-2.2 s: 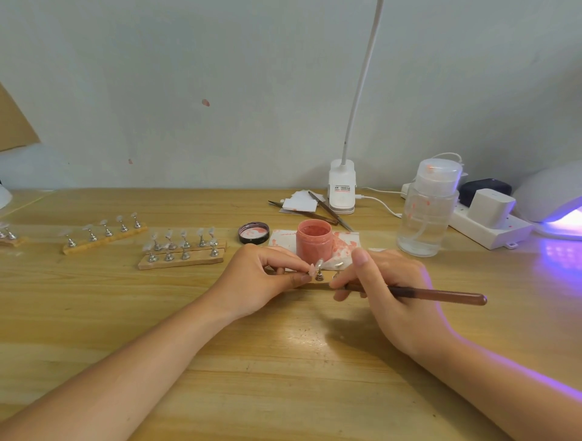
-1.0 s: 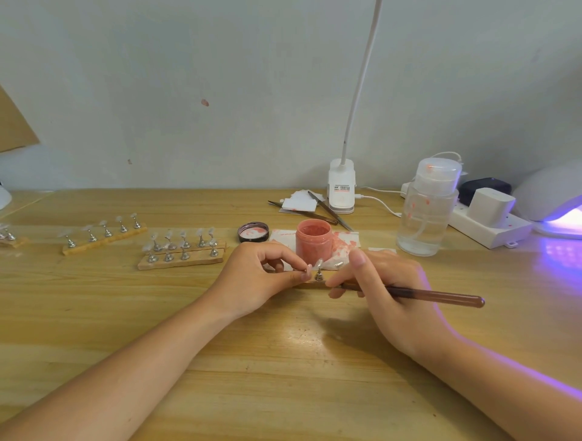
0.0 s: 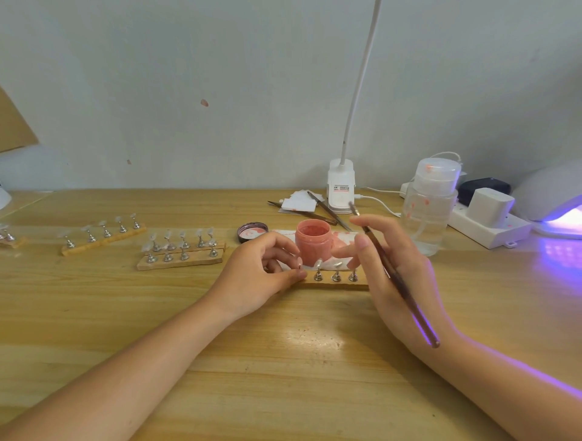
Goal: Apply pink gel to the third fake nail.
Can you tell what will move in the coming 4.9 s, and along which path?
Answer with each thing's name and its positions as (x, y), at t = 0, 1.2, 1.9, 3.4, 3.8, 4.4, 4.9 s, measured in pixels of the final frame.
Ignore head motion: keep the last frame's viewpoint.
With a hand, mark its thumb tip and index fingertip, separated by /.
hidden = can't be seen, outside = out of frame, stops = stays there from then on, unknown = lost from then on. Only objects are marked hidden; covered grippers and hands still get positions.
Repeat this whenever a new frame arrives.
brown-handled nail brush: (394, 275) (348, 277) (356, 280) (337, 185) (342, 180) (370, 181) (377, 179)
fake nail on metal stand: (318, 272) (316, 269) (315, 269) (299, 238) stops
left hand: (307, 274)/(299, 256) (309, 271)/(301, 250) (315, 273)/(301, 242) (300, 248)/(308, 237) stops
right hand: (350, 232)/(344, 226) (305, 277)/(312, 261) (307, 275)/(315, 258) (296, 181)/(330, 198) (304, 170)/(333, 192) (341, 159)/(355, 196) (356, 153)/(360, 193)

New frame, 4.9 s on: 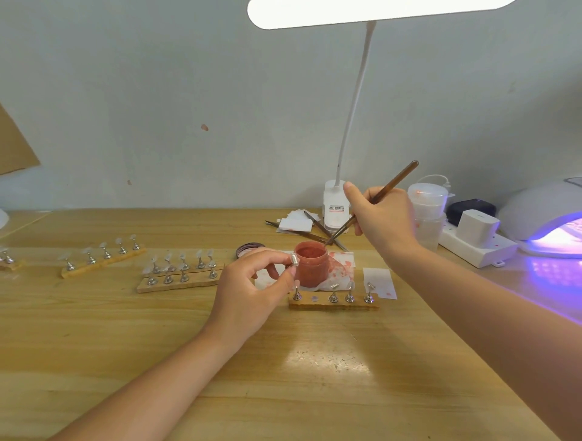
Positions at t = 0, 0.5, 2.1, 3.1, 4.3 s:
brown-handled nail brush: (370, 204) (379, 202) (392, 316) (389, 311) (389, 308)
fake nail on metal stand: (295, 260) (296, 260) (304, 270) (306, 272) (300, 268)
left hand: (294, 270)/(303, 264) (294, 271)/(302, 265) (303, 272)/(310, 261) (303, 275)/(307, 260) (308, 276)/(315, 266)
right hand: (349, 179)/(355, 217) (358, 177)/(360, 216) (341, 272)/(323, 291) (354, 269)/(324, 283) (355, 266)/(322, 279)

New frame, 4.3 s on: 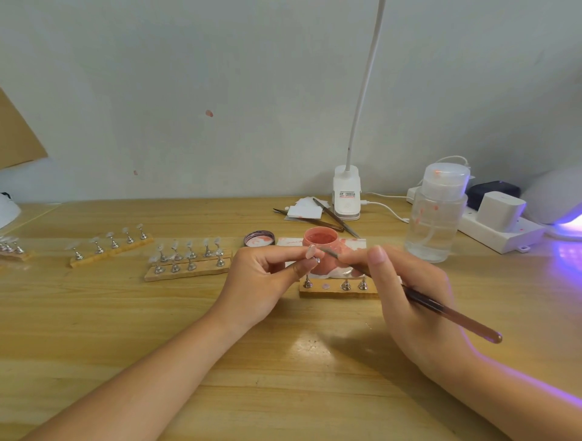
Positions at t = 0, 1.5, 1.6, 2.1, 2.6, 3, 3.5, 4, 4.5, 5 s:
brown-handled nail brush: (409, 293) (427, 310) (413, 304) (413, 302) (419, 298) (429, 300) (425, 299) (425, 302) (431, 303) (411, 305)
fake nail on metal stand: (311, 253) (324, 262) (324, 262) (324, 264) (323, 264) (325, 266) (324, 265) (324, 266) (317, 267) (319, 264)
left hand: (319, 262)/(326, 251) (316, 267)/(331, 257) (316, 266)/(332, 257) (315, 266)/(332, 259) (318, 267)/(331, 260) (323, 268)/(334, 261) (318, 266)/(332, 256) (317, 267)/(332, 258) (322, 266)/(322, 269) (319, 265)/(319, 263)
right hand: (372, 248)/(335, 263) (383, 252)/(348, 280) (374, 255)/(342, 274) (372, 254)/(343, 271) (383, 248)/(344, 272) (387, 249)/(349, 279) (383, 250)/(347, 280) (380, 251)/(347, 284) (397, 247)/(357, 269) (377, 254)/(339, 276)

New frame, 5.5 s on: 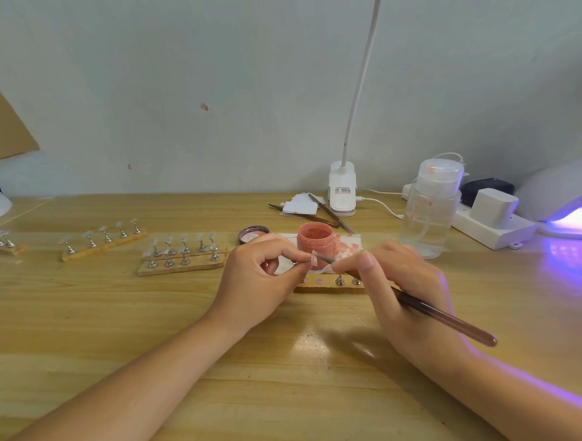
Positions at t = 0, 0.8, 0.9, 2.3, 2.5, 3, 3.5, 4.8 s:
brown-handled nail brush: (404, 297) (412, 291) (414, 291) (416, 297) (410, 294) (399, 284) (371, 281) (363, 281)
fake nail on metal stand: (313, 259) (310, 253) (310, 251) (313, 252) (314, 253) (316, 260) (326, 263) (325, 273)
left hand: (311, 261)/(314, 259) (315, 255)/(316, 253) (311, 254)/(318, 248) (307, 254)/(321, 240) (311, 255)/(323, 242) (323, 265)/(329, 247) (331, 270)/(334, 246) (325, 287)/(309, 266)
right hand: (364, 249)/(332, 269) (378, 243)/(343, 264) (381, 243)/(342, 262) (369, 245)/(335, 272) (366, 246)/(332, 274) (352, 239)/(330, 238) (310, 275)/(327, 251) (314, 280)/(327, 259)

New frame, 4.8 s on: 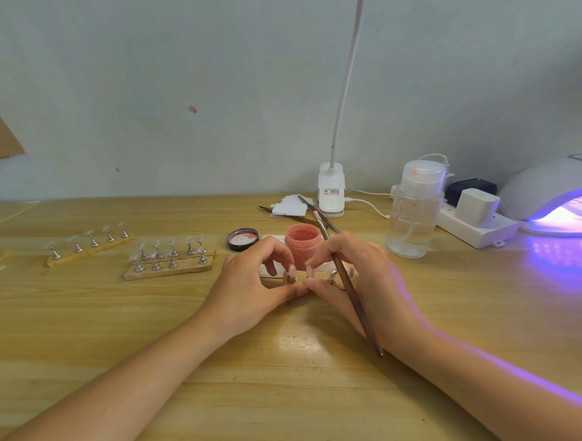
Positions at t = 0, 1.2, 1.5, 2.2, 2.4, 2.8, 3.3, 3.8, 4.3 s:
brown-handled nail brush: (346, 282) (355, 286) (353, 289) (356, 287) (352, 290) (360, 285) (381, 185) (322, 194) (346, 183)
fake nail on metal stand: (331, 276) (331, 275) (330, 277) (316, 270) (310, 272) (303, 268) (289, 250) stops
left hand: (311, 288)/(294, 267) (309, 290)/(294, 266) (308, 291)/(293, 267) (328, 292)/(302, 269) (322, 277)/(303, 271) (316, 270)/(304, 266) (296, 256)/(299, 247) stops
right hand: (299, 282)/(311, 260) (321, 285)/(339, 268) (322, 288)/(334, 269) (308, 279)/(330, 256) (305, 284)/(323, 260) (307, 264)/(322, 249) (346, 158)/(324, 189) (284, 187)/(314, 208) (315, 164)/(330, 193)

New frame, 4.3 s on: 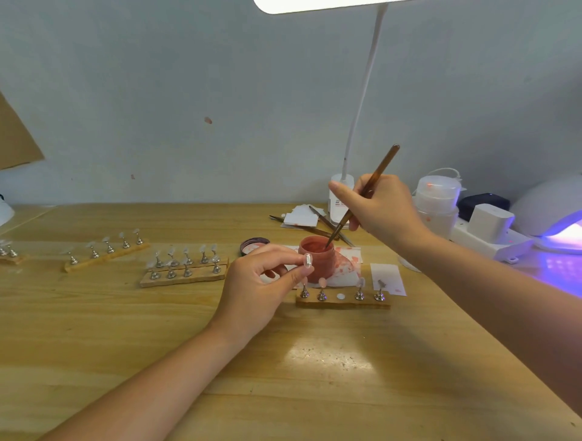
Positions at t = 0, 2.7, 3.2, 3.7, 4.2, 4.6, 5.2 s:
brown-handled nail brush: (361, 197) hidden hidden (421, 328) (416, 326) (431, 327) (443, 323)
fake nail on metal stand: (308, 260) (320, 271) (322, 273) (324, 275) (323, 277) (323, 276) (319, 272)
left hand: (310, 272)/(312, 257) (317, 276)/(324, 264) (319, 279)/(325, 267) (320, 281)/(328, 269) (321, 282)/(327, 270) (321, 281)/(328, 270) (321, 276)/(326, 264)

